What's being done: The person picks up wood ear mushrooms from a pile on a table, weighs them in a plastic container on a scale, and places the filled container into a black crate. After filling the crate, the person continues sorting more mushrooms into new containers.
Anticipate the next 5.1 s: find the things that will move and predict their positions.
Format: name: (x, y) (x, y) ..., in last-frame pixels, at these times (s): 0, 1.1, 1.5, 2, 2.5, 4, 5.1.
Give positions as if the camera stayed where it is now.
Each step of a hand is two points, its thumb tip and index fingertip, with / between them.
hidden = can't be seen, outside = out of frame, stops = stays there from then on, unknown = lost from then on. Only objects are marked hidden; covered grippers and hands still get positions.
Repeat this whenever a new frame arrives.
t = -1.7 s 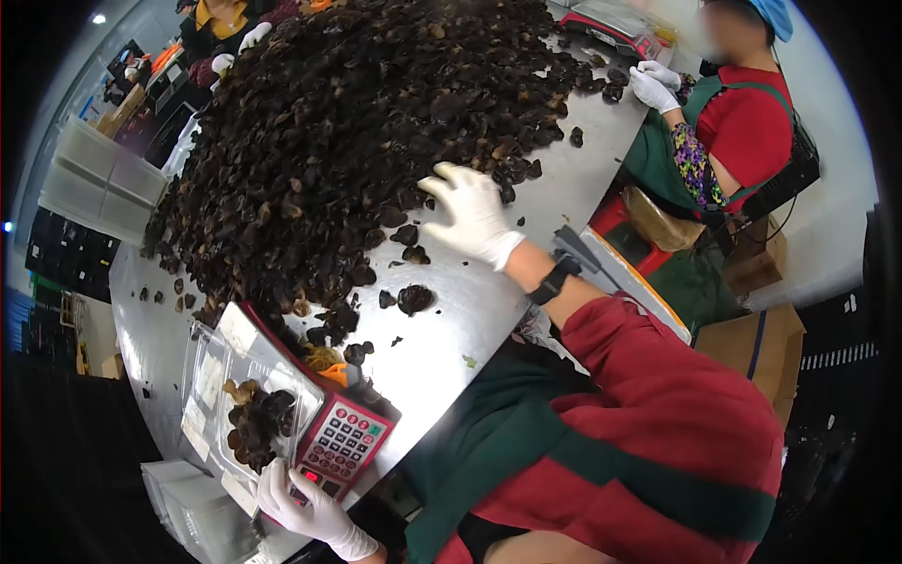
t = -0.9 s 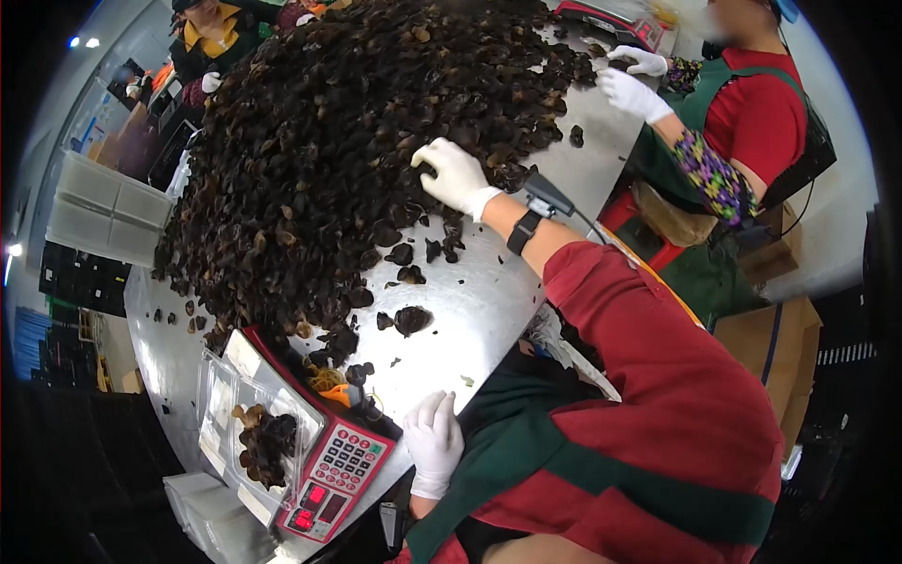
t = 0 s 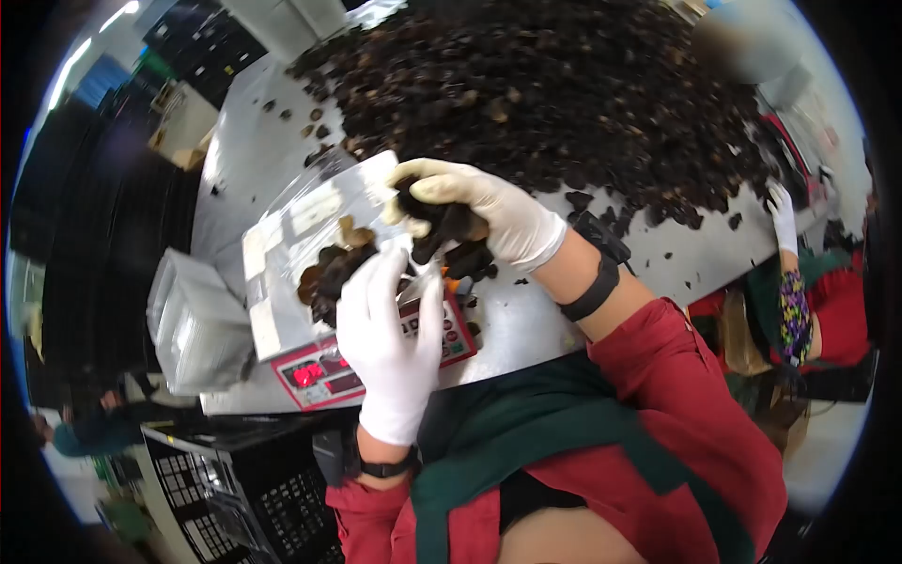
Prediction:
small bunch of wood ear mushrooms: hidden (580, 204) (579, 216) (557, 265) (464, 189) hidden hidden
left hand: (424, 282)/(402, 253) (340, 277)/(325, 232) (323, 295)/(294, 251) (252, 367)/(225, 341) (250, 347)/(234, 319) (624, 372)/(654, 340) (546, 382)/(560, 361)
right hand: (419, 185)/(385, 183) (638, 211)/(637, 205) (569, 224)/(572, 194) (551, 263)/(555, 251) (430, 199)/(436, 189) (692, 204)/(705, 170) (625, 166)/(611, 163)

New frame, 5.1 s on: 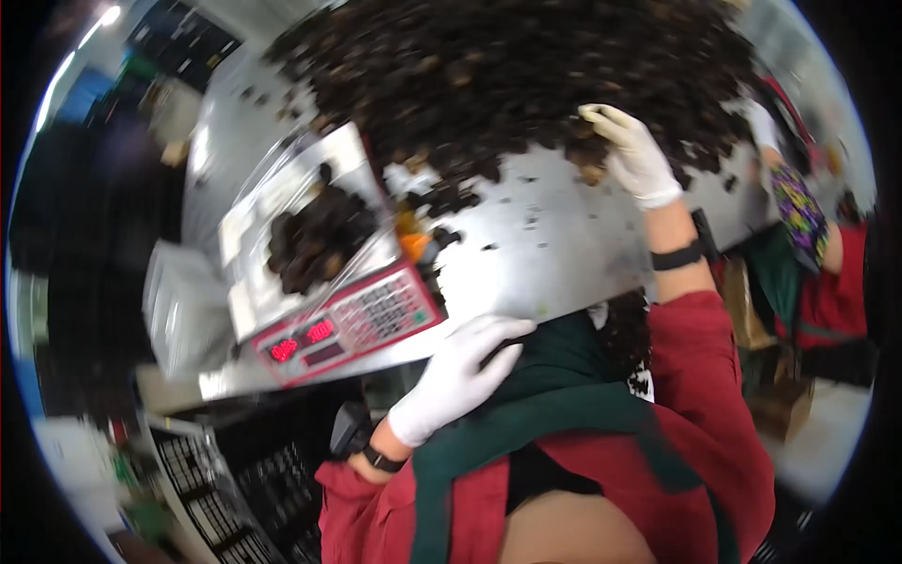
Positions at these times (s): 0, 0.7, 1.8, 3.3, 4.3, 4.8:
large brown wood ear mushroom: (589, 158) (494, 244) (476, 333) (387, 316) (402, 328) (401, 319)
small bunch of wood ear mushrooms: hidden (522, 176) (506, 198) (317, 236) hidden hidden
left hand: (514, 350)/(528, 327) (504, 265)/(495, 228) (475, 358)/(473, 327) (388, 337)/(389, 313) (411, 342)/(400, 321) (404, 334)/(393, 314)
right hand: (592, 116)/(577, 114) (510, 176)/(499, 173) (500, 205)/(485, 199) (311, 254)/(302, 231) (433, 265)/(420, 254) (450, 247)/(432, 243)

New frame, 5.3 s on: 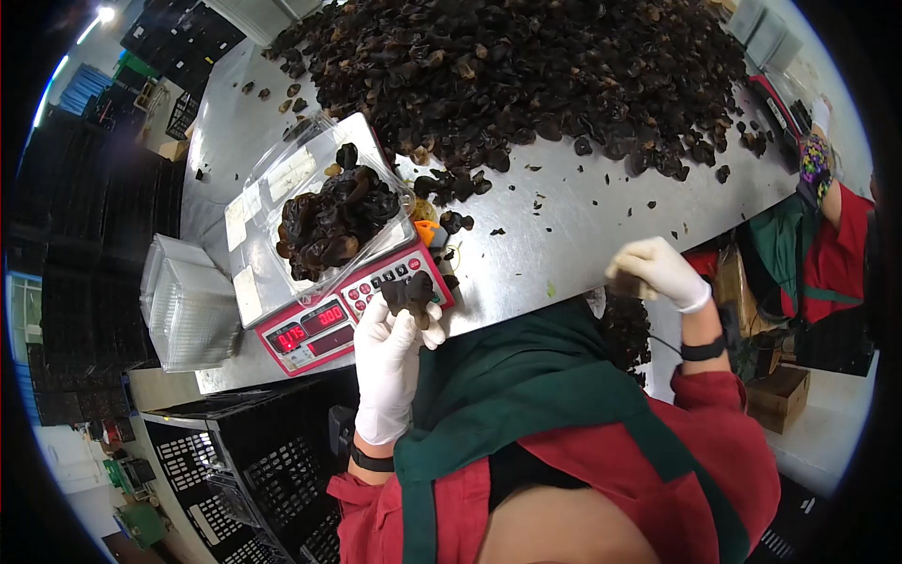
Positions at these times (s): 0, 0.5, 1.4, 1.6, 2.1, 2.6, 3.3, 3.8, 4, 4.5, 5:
large brown wood ear mushroom: (409, 295) (488, 299) hidden hidden hidden hidden hidden hidden hidden hidden hidden
small bunch of wood ear mushrooms: hidden hidden hidden hidden (611, 133) (610, 155) hidden hidden hidden hidden hidden
small bunch of wood ear mushrooms: hidden hidden hidden hidden hidden hidden (683, 162) (683, 160) (658, 159) (599, 159) (379, 132)
left hand: (409, 305)/(414, 289) (475, 310)/(473, 302) (545, 313)/(563, 293) (540, 302)/(555, 283) (524, 287)/(539, 277) (525, 285)/(540, 275) (518, 278)/(534, 274) (519, 278)/(538, 272) (521, 278)/(540, 272) (515, 310)/(529, 302) (280, 301)/(286, 285)
right hand: (617, 259)/(613, 276) (615, 273)/(616, 275) (668, 319)/(677, 315) (680, 277)/(685, 276) (602, 134)/(599, 115) (618, 138)/(598, 136) (702, 208)/(695, 193) (671, 166)/(679, 160) (656, 176)/(653, 147) (594, 163)/(597, 161) (374, 153)/(376, 133)

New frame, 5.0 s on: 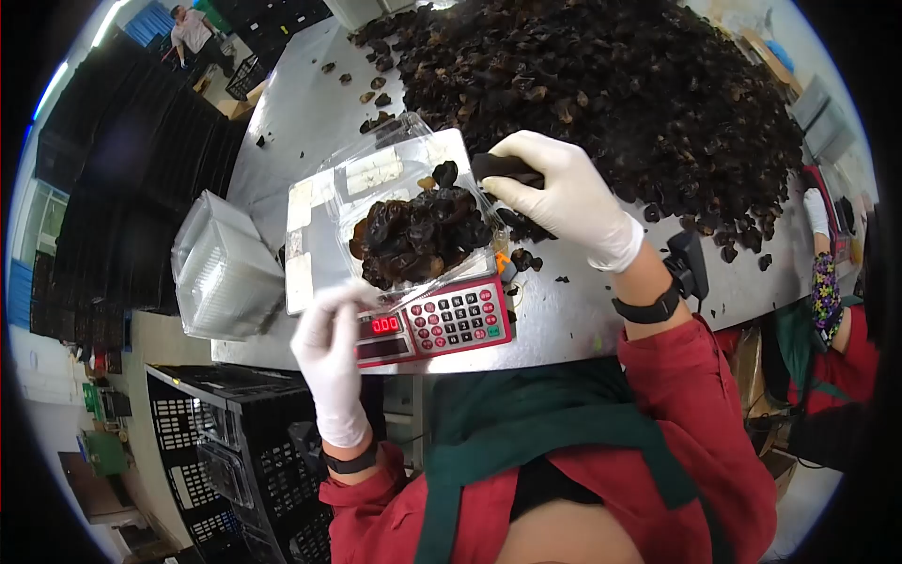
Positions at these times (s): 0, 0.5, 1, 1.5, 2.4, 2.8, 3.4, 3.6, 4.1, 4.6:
clear plastic clamshell container: (413, 219) (412, 217) (416, 219) (415, 217) (416, 222) (413, 218) (399, 220) (390, 212) (405, 212) (406, 214)
small bunch of wood ear mushrooms: (502, 168) (438, 183) hidden hidden hidden hidden hidden hidden hidden hidden
brown wood ear mushroom piece: hidden hidden hidden hidden (455, 175) (692, 355) (604, 277) (601, 249) (578, 228) hidden
left hand: (350, 304)/(361, 291) (317, 185)/(315, 170) (422, 180)/(421, 156) (406, 213)/(404, 197) (393, 211)/(391, 184) (254, 202)/(252, 185) (326, 191)/(307, 178) (317, 187)/(294, 166) (312, 195)/(305, 171) (310, 210)/(300, 176)
right hand: (488, 186)/(491, 165) (458, 176)/(413, 145) (540, 207)/(534, 208) (428, 173)/(426, 167) (455, 166)/(452, 169) (703, 351)/(703, 354) (599, 260)/(581, 254) (584, 241)/(574, 238) (561, 229)/(562, 219) (437, 215)/(435, 188)

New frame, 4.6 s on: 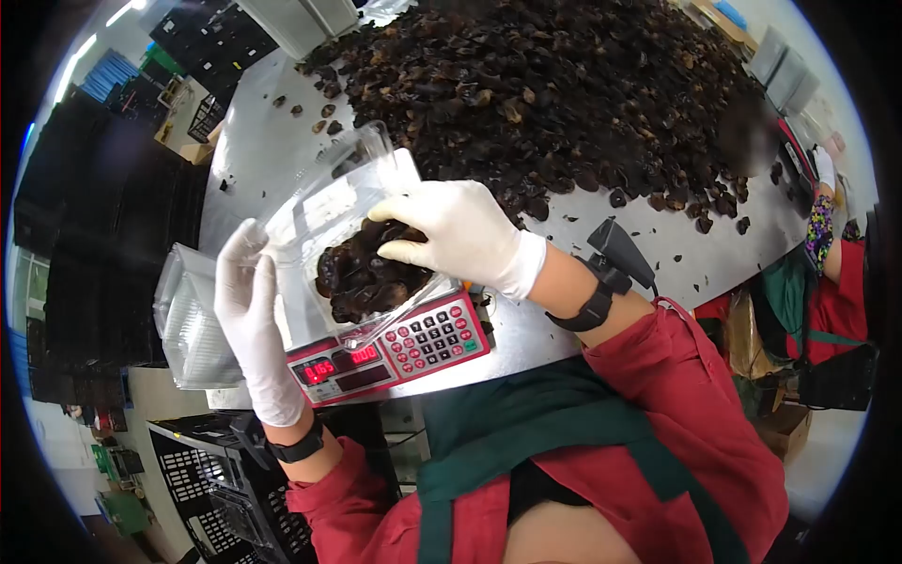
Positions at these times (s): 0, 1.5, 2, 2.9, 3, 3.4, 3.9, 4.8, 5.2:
clear plastic clamshell container: (359, 247) (424, 284) (432, 370) hidden hidden hidden hidden hidden hidden
clear plastic clamshell container: hidden hidden hidden hidden hidden hidden (167, 227) (350, 243) (338, 253)
brown wood ear mushroom piece: hidden (529, 311) (543, 372) (552, 309) (557, 308) (634, 321) hidden hidden hidden
left hand: (267, 259)/(252, 226) (379, 382)/(341, 343) (367, 410)/(316, 352) (227, 538)/(215, 543) (163, 468)/(149, 456) (193, 343)/(185, 341) (206, 284)/(204, 257) (363, 327)/(343, 295) (363, 337)/(360, 320)
right hand: (389, 244)/(383, 217) (495, 280)/(504, 307) (509, 362)/(523, 374) (520, 277)/(520, 301) (530, 275)/(527, 302) (622, 289)/(607, 307) (656, 190)/(651, 177) (542, 131)/(545, 126) (530, 112)/(522, 116)

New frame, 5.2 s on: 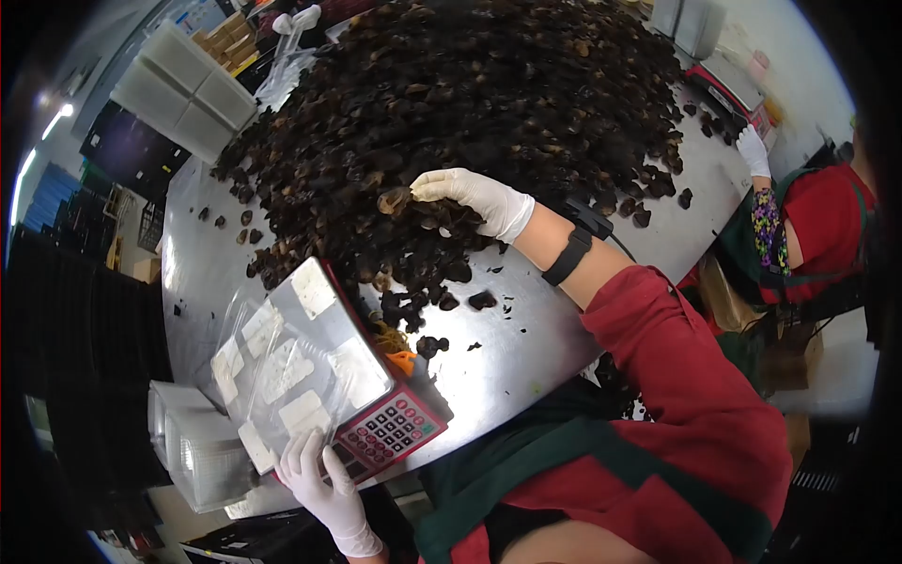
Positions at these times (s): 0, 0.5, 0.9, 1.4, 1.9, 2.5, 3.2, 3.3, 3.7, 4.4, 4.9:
clear plastic clamshell container: (282, 378) (301, 369) stops
handful of dark wood ear mushrooms: (430, 211) (322, 356) (314, 390) stops
handful of dark wood ear mushrooms: hidden hidden hidden hidden hidden hidden hidden hidden (516, 234) (482, 223) (449, 215)
left hand: (324, 450)/(317, 436) (277, 407)/(244, 379) (266, 424)/(253, 417) (421, 459)/(396, 431) (307, 399)/(300, 387) (295, 427)/(289, 415) (295, 429)/(288, 414) (294, 432)/(288, 417) stops
right hand: (410, 193)/(405, 198) (280, 381)/(282, 375) (257, 376)/(255, 369) (430, 422)/(425, 413) (580, 306)/(576, 297) (366, 208)/(340, 155) (418, 231)/(402, 191) (419, 247)/(394, 208) (509, 244)/(503, 221) (469, 222)/(472, 215) (434, 193)/(426, 197)

